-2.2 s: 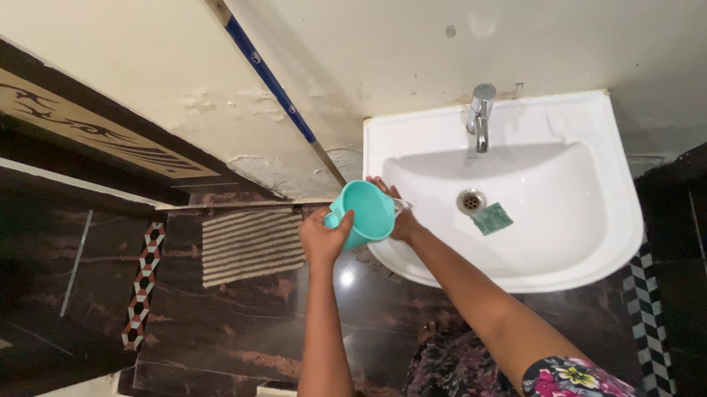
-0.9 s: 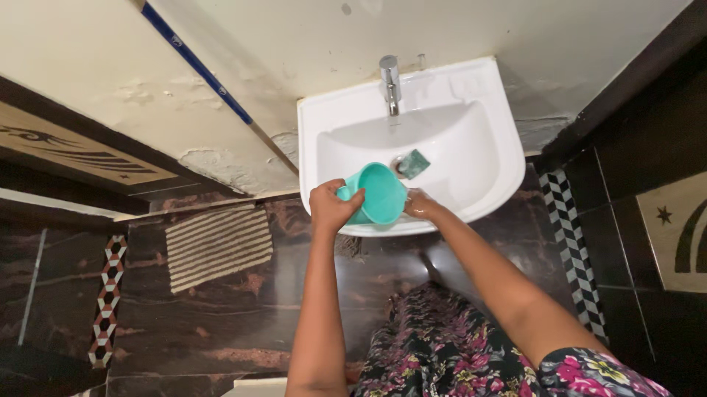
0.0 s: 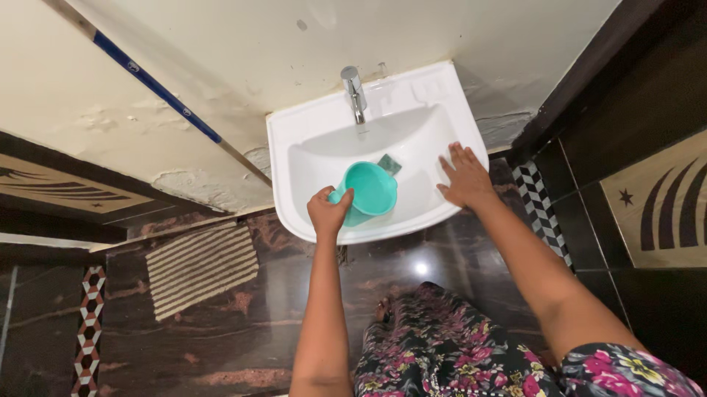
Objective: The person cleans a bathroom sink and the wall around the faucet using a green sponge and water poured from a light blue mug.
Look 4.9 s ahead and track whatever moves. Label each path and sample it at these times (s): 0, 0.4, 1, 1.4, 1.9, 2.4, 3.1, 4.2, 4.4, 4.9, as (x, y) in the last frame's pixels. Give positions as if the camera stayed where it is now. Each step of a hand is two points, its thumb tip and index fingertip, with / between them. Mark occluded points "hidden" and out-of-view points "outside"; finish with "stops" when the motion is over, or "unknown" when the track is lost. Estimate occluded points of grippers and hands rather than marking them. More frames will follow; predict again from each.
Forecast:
light blue plastic mug: (368, 192) (380, 183) (429, 117) (410, 112) (394, 136) (374, 140) (369, 119) stops
left hand: (351, 190)/(338, 204) (365, 190)/(352, 197) (423, 142)/(403, 148) (397, 157)/(387, 163) (385, 174)/(377, 180) (374, 183)/(364, 186) (354, 118)/(361, 109) (366, 99)/(365, 112) (367, 102)/(364, 114) (372, 116)/(365, 126)
right hand: (439, 187)/(440, 162) (438, 189)/(462, 152) (449, 166)/(449, 132) (429, 164)/(429, 145) (419, 159)/(413, 165) (387, 164)/(383, 168) (363, 106)/(358, 102) (409, 101)/(445, 90) (409, 117)/(447, 105) (429, 117)/(449, 95)

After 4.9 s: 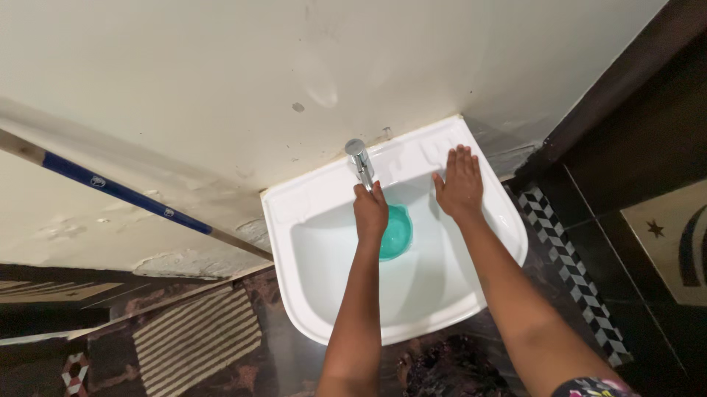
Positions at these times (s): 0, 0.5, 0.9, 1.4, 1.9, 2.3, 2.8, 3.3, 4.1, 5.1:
left hand: (377, 183)/(370, 194) (377, 185)/(373, 196) (378, 184)/(372, 194) (373, 208)/(372, 204) (381, 218)/(388, 217) (368, 195)/(375, 183) (380, 190)/(354, 170) (388, 189)/(356, 167) (381, 201)/(356, 176) (378, 239)/(362, 235)
right hand: (437, 175)/(456, 150) (430, 169)/(429, 153) (390, 175)/(395, 151) (381, 221)/(379, 213) (399, 216)/(395, 218) (394, 184)/(385, 183) (385, 171)/(376, 169) (410, 153)/(448, 132) (421, 168)/(421, 155) (440, 213)/(440, 182)

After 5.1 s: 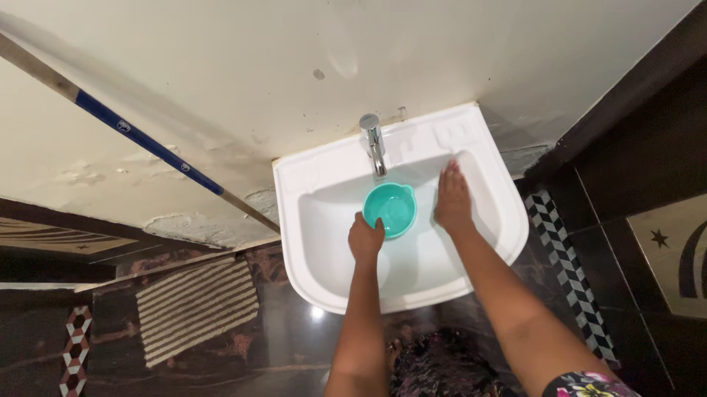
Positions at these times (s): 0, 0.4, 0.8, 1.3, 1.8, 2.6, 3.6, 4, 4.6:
light blue plastic mug: (389, 211) (410, 210) (441, 194) (427, 248) (368, 262) (393, 246) (382, 225) (382, 218) (392, 212)
green sponge: hidden hidden hidden (395, 211) (395, 211) (395, 211) hidden hidden (420, 234)
left hand: (380, 221)/(365, 216) (403, 206)/(383, 204) (424, 200)/(412, 199) (421, 236)/(413, 231) (363, 246)/(356, 246) (365, 235)/(367, 233) (364, 224)/(364, 220) (362, 225)/(362, 218) (371, 232)/(371, 224)
right hand: (443, 201)/(446, 170) (422, 211)/(419, 209) (448, 180)/(444, 176) (436, 223)/(437, 231) (414, 257)/(412, 255) (407, 244)/(415, 238) (406, 232)/(398, 211) (426, 233)/(412, 219) (430, 233)/(432, 232)

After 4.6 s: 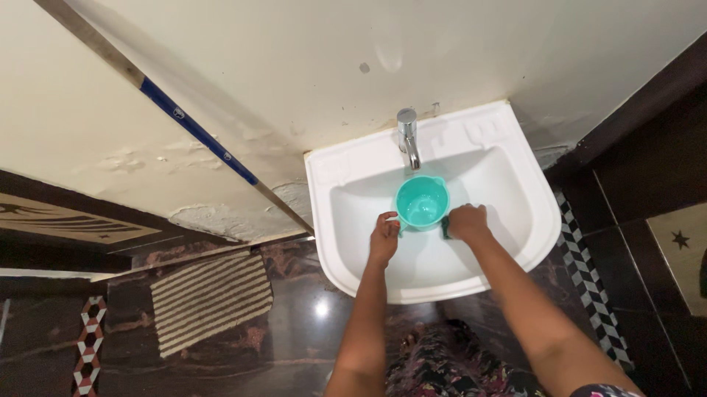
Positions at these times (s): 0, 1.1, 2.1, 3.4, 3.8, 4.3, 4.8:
left hand: (396, 224)/(396, 216) (403, 172)/(416, 152) (416, 177)/(417, 159) (413, 154)/(403, 113) (400, 161)/(401, 116) stops
right hand: (454, 227)/(456, 226) (416, 127)/(416, 124) (406, 144)/(411, 154) (419, 130)/(420, 106) (415, 156)/(406, 108) (418, 157)/(407, 110) (428, 150)/(406, 113)

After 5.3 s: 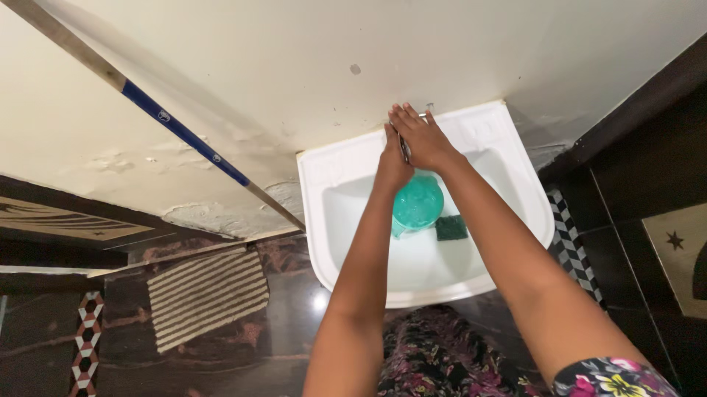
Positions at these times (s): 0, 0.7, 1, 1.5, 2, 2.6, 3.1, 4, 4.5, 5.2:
left hand: (409, 156)/(385, 121) (414, 146)/(402, 141) (413, 151)/(406, 152) (401, 130)/(391, 130) (410, 138)/(397, 133) (412, 144)/(387, 133) (412, 140)/(394, 139) (410, 142)/(383, 131) (410, 142)/(384, 132) (410, 140)/(389, 129)
right hand: (409, 143)/(390, 109) (391, 138)/(389, 105) (388, 127)/(390, 107) (393, 105)/(398, 117) (421, 105)/(390, 129) (437, 114)/(403, 119) (392, 135)/(398, 132) (405, 126)/(401, 124) (409, 125)/(403, 126) (405, 118)/(402, 113)

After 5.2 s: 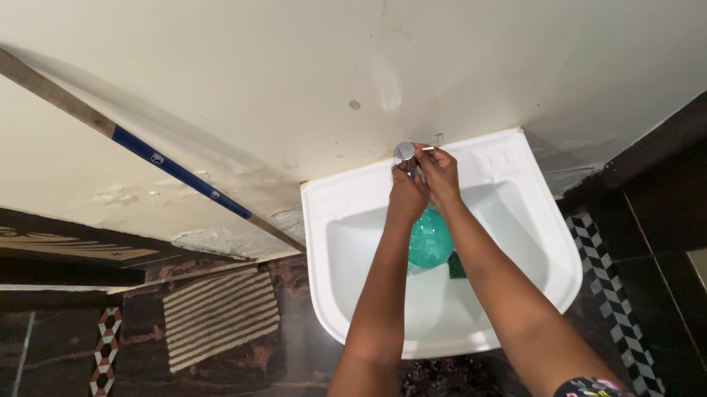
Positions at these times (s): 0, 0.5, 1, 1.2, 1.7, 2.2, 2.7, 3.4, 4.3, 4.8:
green sponge: (456, 267) (456, 267) (456, 267) (456, 267) (456, 267) (456, 267) (456, 267) (456, 267) (457, 284) (459, 295)
left hand: (419, 175)/(399, 163) (419, 176)/(399, 162) (418, 176)/(398, 162) (419, 176)/(400, 163) (412, 173)/(397, 152) (416, 185)/(400, 165) (413, 180)/(404, 178) (426, 239)/(415, 213) (453, 284)/(452, 275) (450, 290)/(453, 280)
right hand: (415, 153)/(411, 147) (428, 147)/(425, 141) (429, 148)/(425, 144) (431, 143)/(427, 141) (415, 146)/(413, 146) (414, 150)/(419, 154) (391, 172)/(410, 188) (459, 242)/(456, 241) (470, 283)/(470, 280) (465, 291)/(467, 285)

